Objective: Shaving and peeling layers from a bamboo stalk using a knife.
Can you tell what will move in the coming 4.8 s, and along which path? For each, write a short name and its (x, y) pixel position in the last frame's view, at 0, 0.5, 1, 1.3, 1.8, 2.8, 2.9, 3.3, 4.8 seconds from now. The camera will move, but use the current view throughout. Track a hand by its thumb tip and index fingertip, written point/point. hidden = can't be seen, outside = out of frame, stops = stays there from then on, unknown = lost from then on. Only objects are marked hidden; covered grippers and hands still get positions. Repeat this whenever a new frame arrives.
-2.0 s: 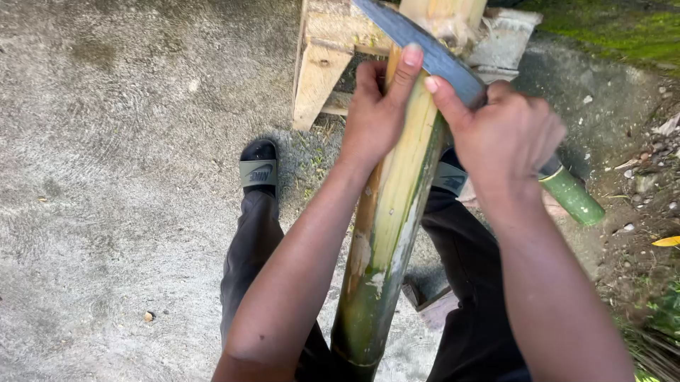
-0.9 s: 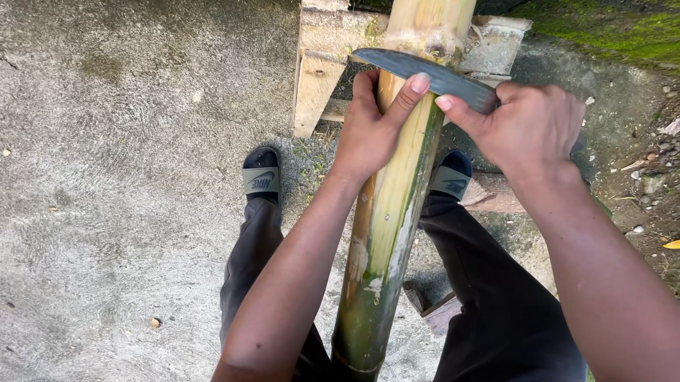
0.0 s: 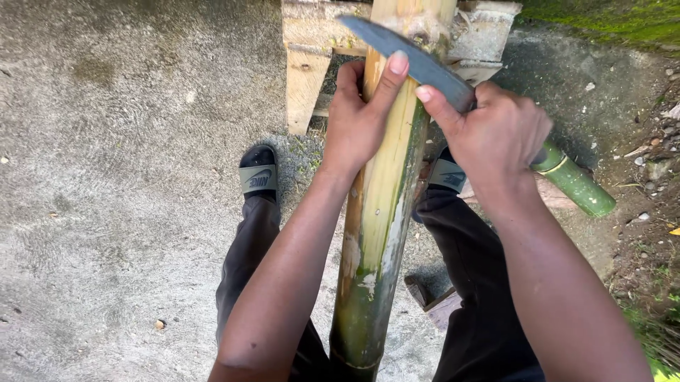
large knife with dark handle: (446, 84) (459, 82) (443, 76) (458, 81) (441, 76) (563, 109) (552, 105) (533, 93) (452, 77)
long partly peeled bamboo stalk: (384, 189) (384, 190) (382, 186) (383, 189) (380, 187) (399, 179) (398, 177) (402, 173) (398, 171)
left hand: (400, 65)/(373, 73) (411, 67)/(372, 74) (406, 49)/(370, 69) (402, 73)/(372, 77) (407, 50)/(371, 73) (477, 125)/(469, 74) (462, 125)/(437, 74) (464, 114)/(431, 62) (407, 61)/(392, 33)
right hand: (425, 103)/(476, 125) (433, 105)/(498, 123) (423, 99)/(469, 123) (435, 107)/(501, 117) (423, 98)/(467, 128) (529, 112)/(521, 149) (518, 113)/(513, 148) (493, 111)/(496, 144) (438, 98)/(485, 127)

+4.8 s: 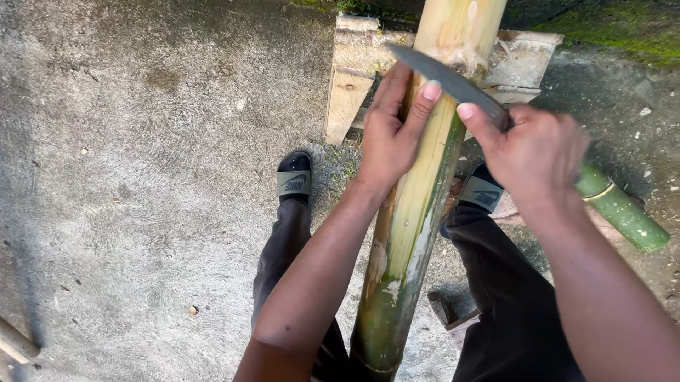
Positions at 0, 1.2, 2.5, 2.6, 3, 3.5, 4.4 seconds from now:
large knife with dark handle: (483, 104) (497, 124) (548, 124) (542, 158) (574, 138) (484, 126) (502, 100)
long partly peeled bamboo stalk: (421, 193) (419, 192) (417, 192) (419, 192) (421, 194) (428, 192) (435, 179)
left hand: (435, 92)/(424, 63) (434, 99)/(411, 58) (452, 87)/(409, 53) (465, 88)/(409, 30) (505, 147)/(490, 95) (459, 99)/(406, 46) (469, 95)/(415, 41)
right hand: (468, 123)/(515, 155) (471, 142)/(530, 163) (574, 134)/(516, 178) (578, 149)/(525, 193) (537, 147)/(537, 174) (467, 140)/(509, 154) (479, 121)/(527, 125)

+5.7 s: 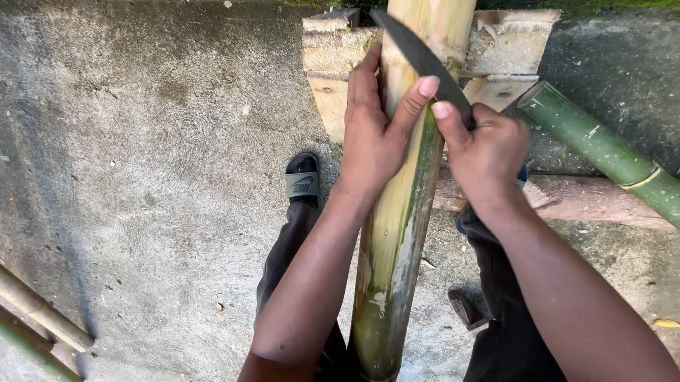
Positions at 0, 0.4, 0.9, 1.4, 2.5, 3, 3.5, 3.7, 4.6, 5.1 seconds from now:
large knife with dark handle: (450, 92) (462, 108) (459, 98) (458, 104) (471, 94) (550, 109) (541, 81) (508, 68) (491, 77) (487, 76)
long partly peeled bamboo stalk: (402, 195) (404, 195) (405, 193) (404, 193) (405, 197) (410, 206) stops
left hand: (432, 85)/(376, 45) (424, 104)/(379, 49) (431, 88)/(384, 52) (419, 94)/(387, 63) (432, 84)/(381, 48) (466, 192)/(457, 135) (457, 239)/(438, 241) (430, 182)/(414, 195) (487, 32)/(431, 44) (454, 21)/(409, 48)
right hand: (435, 107)/(460, 141) (442, 130)/(494, 144) (440, 116)/(481, 139) (437, 123)/(488, 140) (474, 118)/(469, 163) (523, 125)/(500, 154) (545, 91)/(540, 100) (491, 78)/(511, 99) (454, 90)/(493, 77) (457, 98)/(485, 77)

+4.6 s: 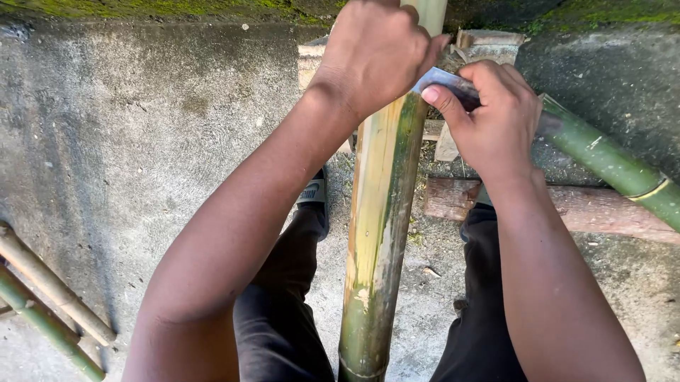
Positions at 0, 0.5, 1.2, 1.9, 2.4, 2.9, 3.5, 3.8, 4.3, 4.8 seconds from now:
large knife with dark handle: (457, 87) (453, 86) (451, 87) (456, 89) (456, 85) (454, 92) (454, 101) (456, 76) (454, 92) (445, 122)
left hand: (448, 47)/(402, 58) (418, 39)/(382, 62) (417, 46)/(380, 69) (419, 46)/(384, 67) (424, 47)/(386, 67) (418, 55)/(383, 76) (417, 66)/(383, 82) (418, 38)/(394, 55) (418, 59)/(384, 77) (402, 95)/(374, 113)
right hand: (424, 99)/(463, 86) (426, 105)/(455, 87) (424, 107)/(453, 90) (426, 108)/(457, 94) (427, 104)/(455, 90) (422, 108)/(456, 95) (427, 121)/(456, 105) (431, 93)/(459, 76) (425, 112)/(455, 96) (407, 137)/(442, 124)

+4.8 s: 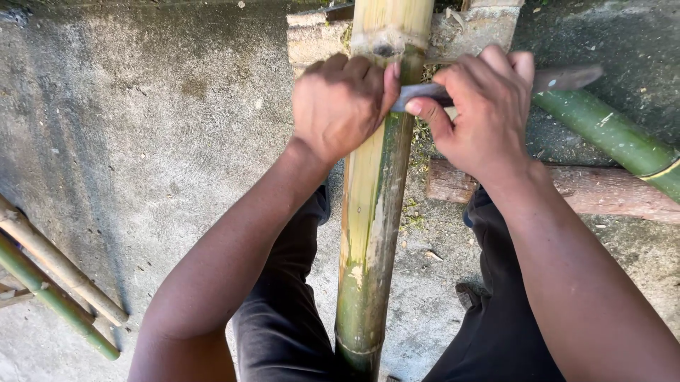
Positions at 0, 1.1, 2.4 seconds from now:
large knife with dark handle: (446, 94) (451, 79) (433, 165)
left hand: (399, 66)/(372, 87) (407, 48)/(375, 74) (397, 141)/(354, 149)
right hand: (406, 112)/(444, 98) (415, 100)/(452, 81) (415, 168)/(436, 163)

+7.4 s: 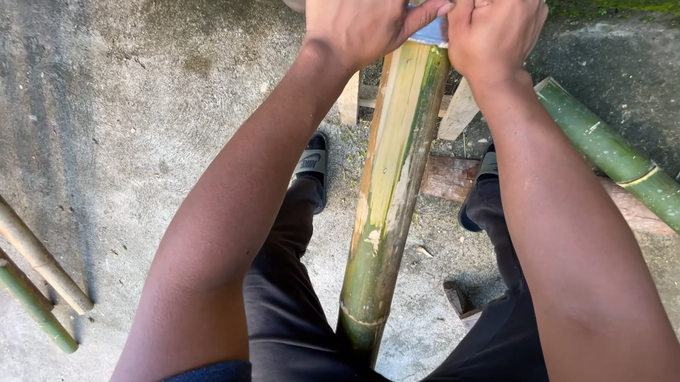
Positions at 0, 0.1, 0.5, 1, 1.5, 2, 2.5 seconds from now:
large knife with dark handle: (414, 30) (413, 37) (414, 45) (413, 59) (414, 67) (407, 93) (401, 122)
left hand: (446, 8)/(392, 13) (443, 14)/(385, 22) (440, 30)/(376, 40) (438, 43)/(376, 52) (438, 52)/(378, 60) (432, 84)/(371, 93) (425, 118)/(365, 129)

